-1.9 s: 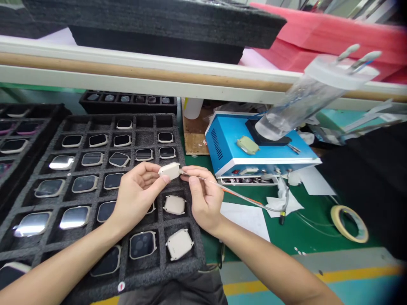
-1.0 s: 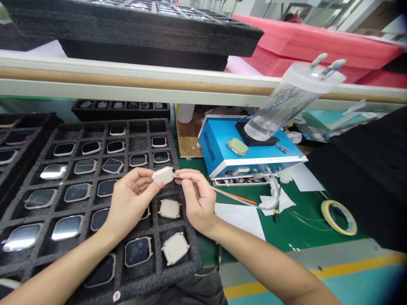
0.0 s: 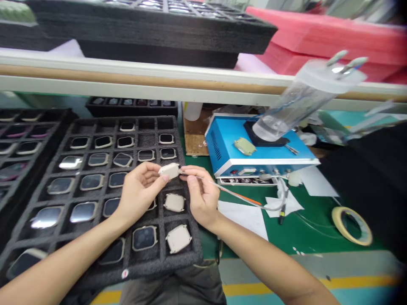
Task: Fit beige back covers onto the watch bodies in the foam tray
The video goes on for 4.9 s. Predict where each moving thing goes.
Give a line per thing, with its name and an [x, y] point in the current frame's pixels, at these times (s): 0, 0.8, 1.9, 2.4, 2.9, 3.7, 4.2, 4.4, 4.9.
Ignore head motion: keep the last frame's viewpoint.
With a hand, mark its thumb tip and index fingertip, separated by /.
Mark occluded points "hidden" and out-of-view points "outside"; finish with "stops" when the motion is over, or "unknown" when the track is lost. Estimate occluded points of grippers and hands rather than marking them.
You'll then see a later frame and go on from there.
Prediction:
beige smartwatch body: [169, 171] [163, 176] hidden [169, 205] [154, 187] [159, 189] [157, 181] [160, 184] [161, 185]
beige smartwatch body: [174, 202] [174, 202] [180, 205] [181, 206] [176, 195] [179, 192] [172, 195] stops
clear air tube with nozzle: [238, 197] [230, 199] hidden hidden hidden hidden hidden hidden hidden
left hand: [174, 177]/[164, 173] [171, 180]/[163, 172] [178, 212]/[178, 204] [179, 208]/[181, 199] [177, 191]/[175, 188] [174, 187]/[172, 184] [160, 172]/[163, 176] [161, 175]/[165, 180] [162, 176]/[165, 180]
right hand: [192, 177]/[185, 174] [172, 178]/[169, 172] [197, 193]/[195, 194] [198, 208]/[195, 206] [185, 200]/[180, 203] [209, 198]/[207, 200] [175, 197]/[172, 199] [176, 196]/[172, 198] [167, 193]/[169, 192]

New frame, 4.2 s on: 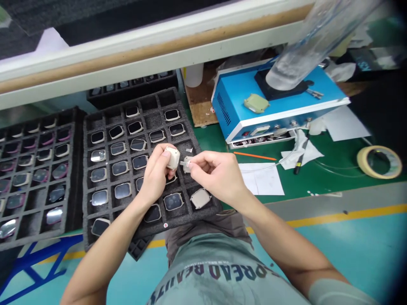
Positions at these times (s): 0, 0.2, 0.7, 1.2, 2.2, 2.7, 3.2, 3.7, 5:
beige smartwatch body: [172, 158] [175, 160] [176, 160] [173, 164] [168, 149] [175, 151] [179, 149] [179, 149] [173, 149]
clear air tube with nozzle: hidden hidden hidden hidden [263, 132] [238, 137] [236, 150] [235, 150] [230, 149]
left hand: [173, 149]/[176, 152] [174, 152]/[178, 155] [175, 153]/[179, 155] [173, 156]/[176, 160] [169, 147]/[168, 143] [178, 152]/[176, 143] [181, 153]/[180, 143] [181, 153]/[181, 143] [182, 150]/[179, 141]
right hand: [190, 167]/[188, 169] [191, 166]/[188, 169] [183, 166]/[184, 165] [175, 168]/[179, 158] [299, 140]/[290, 141] [199, 136]/[194, 136] [198, 147]/[191, 145] [196, 148]/[189, 147] [194, 145]/[187, 145]

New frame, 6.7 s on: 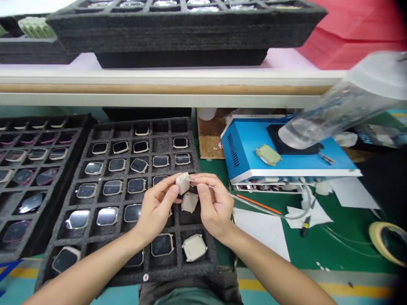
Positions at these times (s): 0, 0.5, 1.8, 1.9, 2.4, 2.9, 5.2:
beige smartwatch body: [182, 182] [182, 181] [177, 180] [167, 180] [161, 179] [160, 182] [164, 189]
clear air tube with nozzle: [251, 206] [256, 202] [257, 214] [256, 215] [256, 216] [256, 216] [243, 249]
orange stick: [259, 204] [259, 204] [259, 204] [259, 204] [259, 204] [259, 204] [324, 249]
left hand: [184, 185]/[186, 175] [180, 181]/[181, 175] [178, 179]/[179, 172] [169, 175]/[174, 170] [154, 167]/[172, 170] [150, 168]/[173, 172] [165, 179]/[173, 179]
right hand: [201, 185]/[193, 183] [200, 183]/[193, 181] [203, 191]/[196, 188] [206, 191]/[199, 188] [206, 190]/[198, 187] [205, 189]/[197, 188] [305, 250]/[287, 248]

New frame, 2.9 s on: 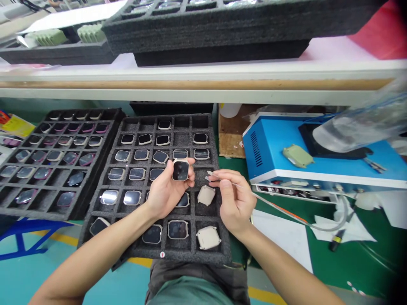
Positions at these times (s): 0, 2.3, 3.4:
beige smartwatch body: [181, 170] [184, 177] [185, 180]
clear air tube with nozzle: [278, 211] [258, 243] [258, 243]
orange stick: [284, 212] [355, 254] [236, 186]
left hand: [172, 157]/[194, 162] [186, 168]/[193, 169] [189, 175]/[195, 173]
right hand: [224, 181]/[216, 179] [331, 252]/[310, 248] [215, 185]/[213, 184]

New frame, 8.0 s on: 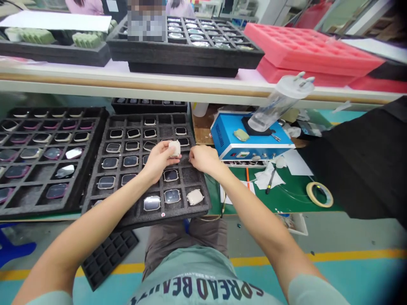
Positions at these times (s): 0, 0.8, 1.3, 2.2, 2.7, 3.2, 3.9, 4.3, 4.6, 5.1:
beige smartwatch body: [174, 148] [178, 156] [176, 161] [173, 159] [186, 156] [187, 155] [188, 156] [187, 156] [188, 153] [189, 152]
clear air tube with nozzle: hidden hidden hidden [241, 158] [232, 164] [230, 162] [230, 163] [230, 162] [232, 161] [237, 159]
left hand: [176, 146]/[175, 146] [187, 156]/[181, 151] [181, 154]/[182, 156] [186, 159]/[177, 157] [188, 157]/[188, 150] [190, 159]/[192, 151] [190, 160]/[191, 151] [191, 160]/[191, 151] [192, 157]/[190, 150] [194, 155]/[190, 150]
right hand: [192, 160]/[191, 160] [184, 160]/[185, 153] [182, 162]/[187, 153] [208, 149]/[206, 147] [200, 157]/[197, 155] [200, 157]/[197, 156] [199, 158]/[196, 156] [199, 158]/[196, 155] [199, 155]/[196, 153] [199, 152]/[196, 151]

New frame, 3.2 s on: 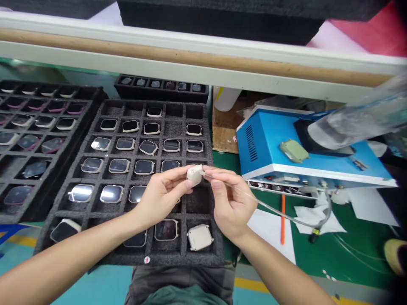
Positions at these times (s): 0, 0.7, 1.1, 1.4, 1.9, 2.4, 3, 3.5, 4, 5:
beige smartwatch body: [195, 175] [195, 174] [194, 174] [195, 171] [197, 170] [198, 170] [198, 169] [197, 170] [197, 170] [205, 203]
clear air tube with nozzle: [273, 210] [272, 210] [273, 209] [276, 205] [287, 204] [288, 204] [288, 205] [286, 205] [289, 206] [304, 205]
left hand: [198, 183]/[202, 167] [198, 183]/[201, 167] [199, 183]/[202, 166] [201, 180]/[201, 165] [205, 178]/[200, 163] [207, 178]/[201, 164] [205, 178]/[201, 163] [204, 179]/[199, 165] [204, 180]/[198, 164] [200, 200]/[210, 196]
right hand: [215, 181]/[210, 179] [214, 182]/[209, 179] [213, 181]/[209, 178] [214, 177]/[209, 175] [215, 175]/[211, 173] [216, 174]/[211, 173] [217, 174]/[211, 174] [218, 176]/[211, 174] [218, 175]/[210, 174] [248, 171]/[244, 170]

